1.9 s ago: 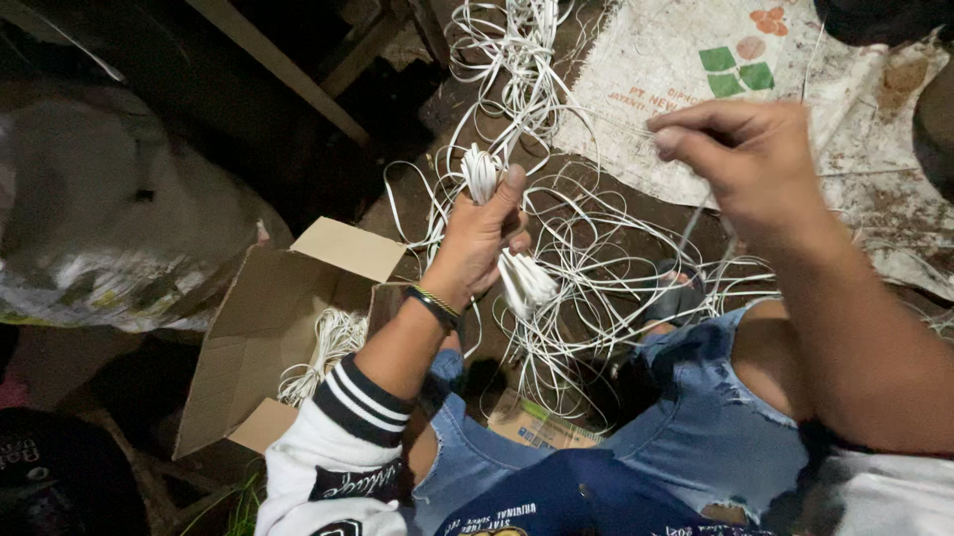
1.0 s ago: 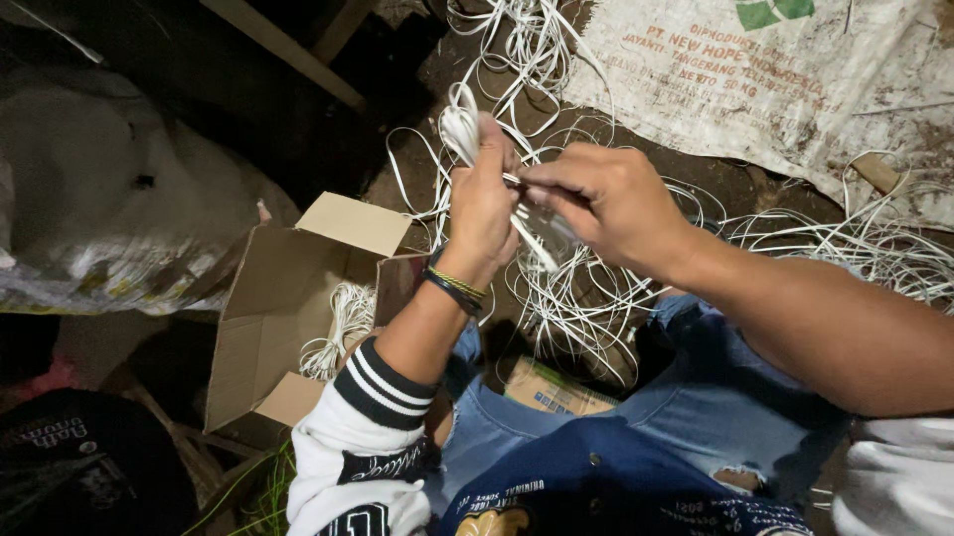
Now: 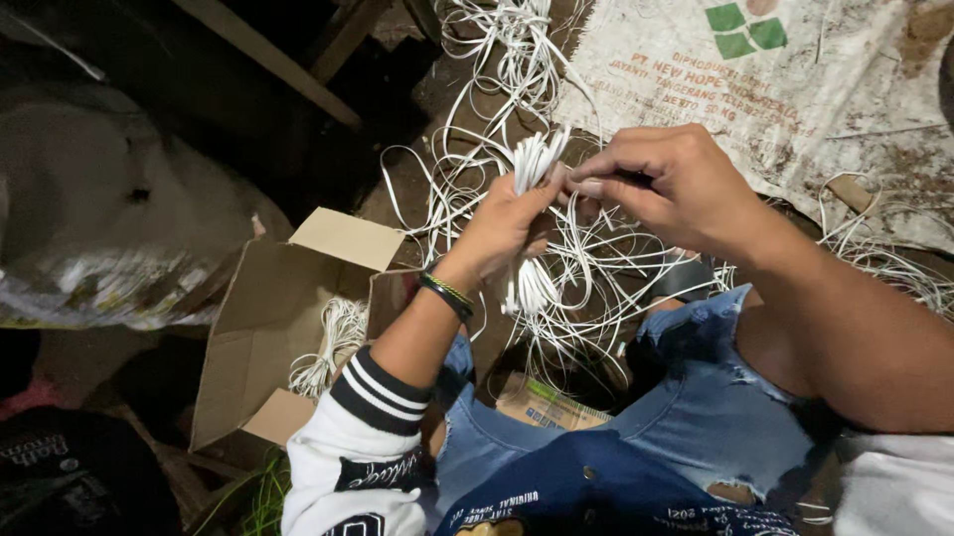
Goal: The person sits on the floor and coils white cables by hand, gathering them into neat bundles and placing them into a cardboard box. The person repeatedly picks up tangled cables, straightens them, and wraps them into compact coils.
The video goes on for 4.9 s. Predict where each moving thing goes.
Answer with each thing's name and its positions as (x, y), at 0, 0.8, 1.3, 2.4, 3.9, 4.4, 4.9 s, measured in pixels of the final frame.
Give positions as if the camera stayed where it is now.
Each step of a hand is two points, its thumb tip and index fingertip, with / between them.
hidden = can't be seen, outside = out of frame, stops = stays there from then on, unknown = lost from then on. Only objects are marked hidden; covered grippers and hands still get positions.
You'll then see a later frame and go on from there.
white cable coil: (532, 220) (543, 234) (462, 174) (490, 184) (547, 236) (458, 178) (503, 180)
left hand: (560, 171)/(576, 197) (569, 193)/(569, 210) (485, 132)/(448, 159) (485, 124)/(495, 149) (577, 204)/(585, 209) (447, 112)/(457, 171) (510, 140)/(510, 150)
right hand: (590, 190)/(572, 179) (585, 174)/(579, 162) (638, 144)/(629, 129) (560, 220)/(539, 202) (607, 176)/(591, 159) (703, 91)/(694, 78) (563, 184)/(553, 171)

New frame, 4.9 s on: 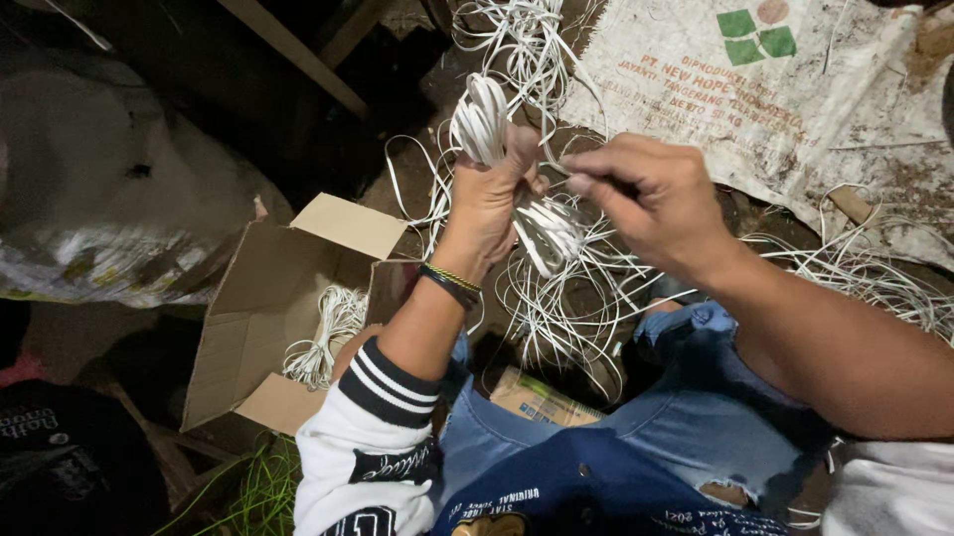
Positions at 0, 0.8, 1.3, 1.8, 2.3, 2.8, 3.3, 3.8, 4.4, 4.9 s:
white cable coil: (514, 176) (385, 141) (507, 183) (553, 231) (474, 169) (519, 189) (498, 172) (422, 151) (548, 230) (527, 222)
left hand: (524, 135)/(523, 145) (324, 60)/(361, 102) (531, 157)/(541, 163) (590, 204)/(591, 197) (477, 116)/(485, 141) (546, 152)/(538, 145) (494, 113)/(509, 150) (448, 121)/(440, 123) (578, 180)/(599, 189) (567, 199)/(580, 202)
right hand: (575, 183)/(565, 169) (599, 213)/(574, 193) (618, 172)/(594, 158) (619, 152)/(608, 140) (759, 88)/(748, 71) (584, 185)/(578, 171) (559, 215)/(539, 192) (642, 178)/(622, 162) (608, 190)/(592, 172) (650, 166)/(630, 149)

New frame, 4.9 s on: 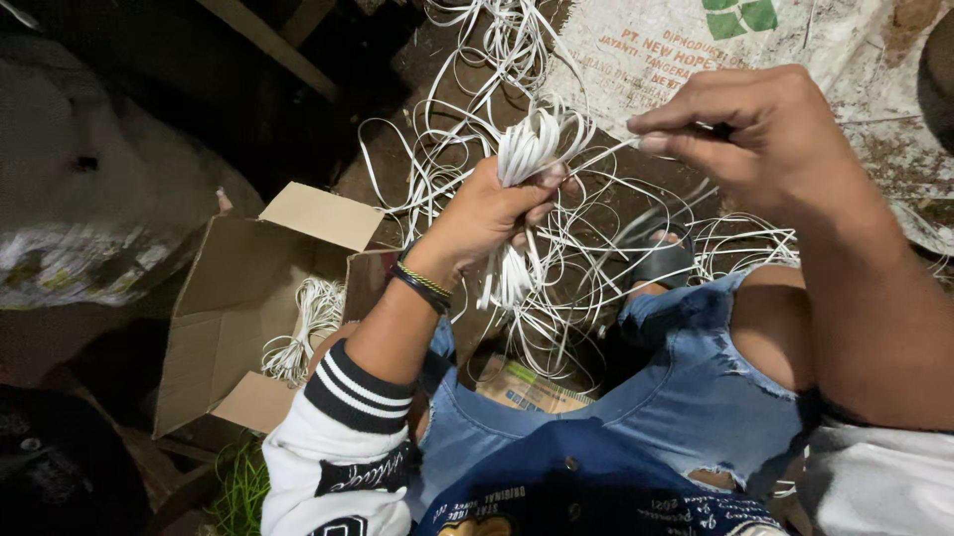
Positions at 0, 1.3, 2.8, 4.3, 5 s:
white cable coil: (519, 205) (524, 167) (402, 122) (537, 198) (533, 170)
left hand: (560, 181)/(574, 185) (538, 114)/(549, 133) (408, 79)/(416, 106) (556, 173)/(559, 174) (562, 132)/(557, 119)
right hand: (648, 148)/(629, 129) (657, 114)/(651, 109) (620, 180)/(607, 165) (709, 88)/(710, 71) (571, 169)/(569, 156)

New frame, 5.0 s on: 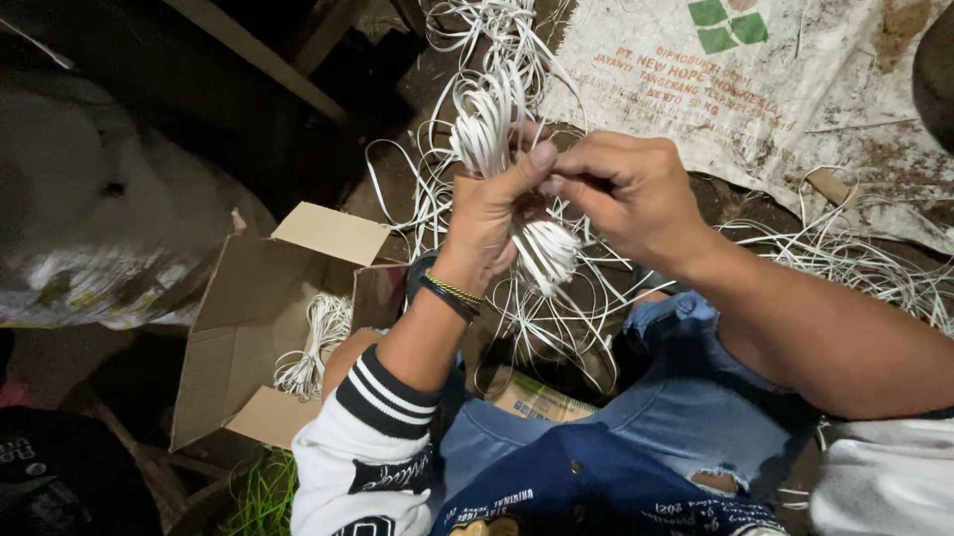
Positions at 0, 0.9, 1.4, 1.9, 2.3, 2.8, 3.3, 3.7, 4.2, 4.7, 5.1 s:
white cable coil: (516, 186) (403, 152) (528, 226) (531, 227) (533, 226) (498, 200) (508, 195) (516, 186) (404, 150) (524, 218) (545, 234)
left hand: (540, 149)/(536, 137) (421, 108)/(421, 120) (537, 171)/(567, 191) (559, 198)/(556, 219) (561, 196)/(556, 210) (503, 151)/(510, 187) (522, 152)/(525, 146) (536, 140)/(535, 154) (358, 76)/(386, 123) (558, 178)/(573, 179) (577, 200)/(583, 202)
right hand: (551, 184)/(549, 171) (641, 178)/(625, 160) (573, 187)/(561, 169) (652, 122)/(648, 106) (612, 150)/(603, 136) (726, 62)/(725, 48) (584, 166)/(571, 156) (557, 209)/(543, 191) (617, 215)/(589, 200) (625, 165)/(608, 140) (613, 184)/(592, 170)

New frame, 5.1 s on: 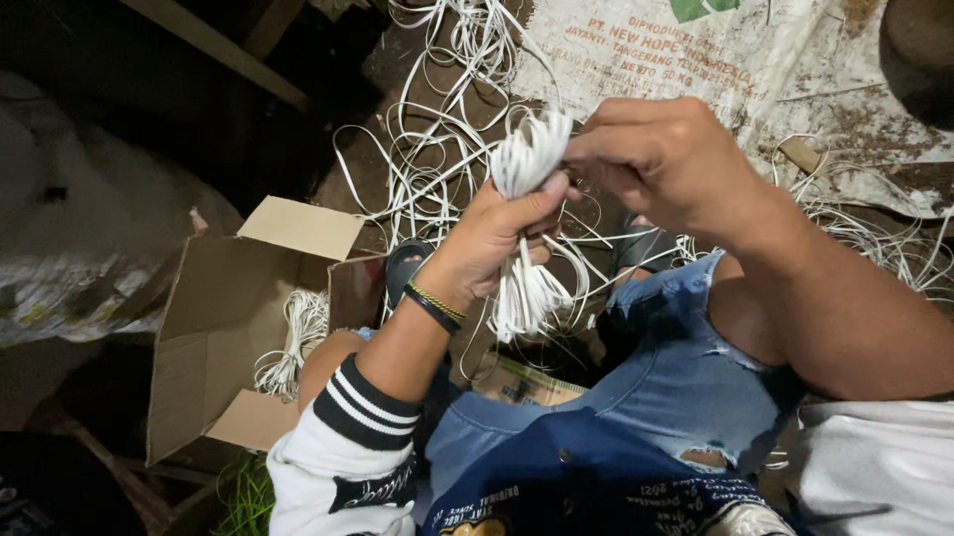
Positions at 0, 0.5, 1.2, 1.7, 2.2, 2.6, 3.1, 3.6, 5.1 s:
white cable coil: (528, 223) (520, 206) (508, 187) (518, 184) (401, 149) (312, 148) (526, 207) (301, 151) (538, 198)
left hand: (560, 187)/(566, 189) (540, 181)/(540, 177) (509, 137)/(528, 138) (542, 142)/(549, 121) (369, 92)/(399, 118) (297, 82)/(313, 105) (548, 165)/(558, 170) (262, 85)/(295, 112) (559, 178)/(561, 163)
right hand: (596, 169)/(573, 155) (617, 117)/(616, 107) (566, 139)/(556, 122) (557, 151)/(542, 134) (545, 191)/(536, 173) (596, 187)/(584, 174) (575, 174)/(565, 158) (621, 135)/(611, 118) (585, 135)/(581, 127)

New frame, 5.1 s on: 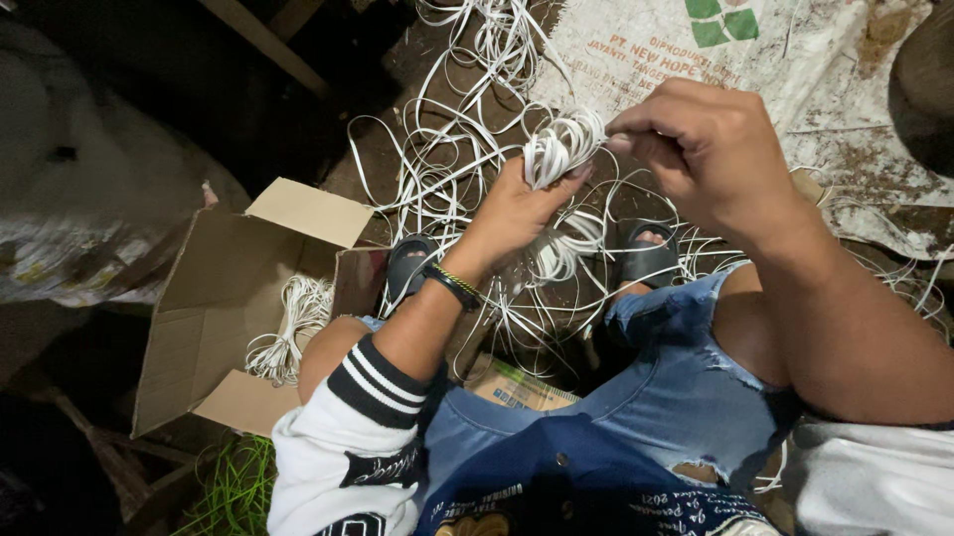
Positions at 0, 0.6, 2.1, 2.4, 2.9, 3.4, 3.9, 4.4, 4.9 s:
white cable coil: (563, 197) (495, 149) (501, 154) (556, 207) (548, 192) (518, 171) (533, 176) (435, 113) (477, 154)
left hand: (585, 179)/(588, 165) (522, 103)/(513, 118) (525, 122)/(497, 116) (587, 162)/(599, 171) (576, 189)/(580, 166) (527, 115)/(523, 140) (563, 127)/(567, 130) (408, 50)/(431, 101) (501, 139)/(509, 117)
right hand: (623, 138)/(620, 130) (775, 56)/(775, 46) (655, 140)/(640, 124) (625, 157)/(611, 142) (774, 60)/(761, 44) (608, 144)/(595, 132) (566, 182)/(553, 171) (598, 186)/(567, 161) (632, 171)/(620, 142)

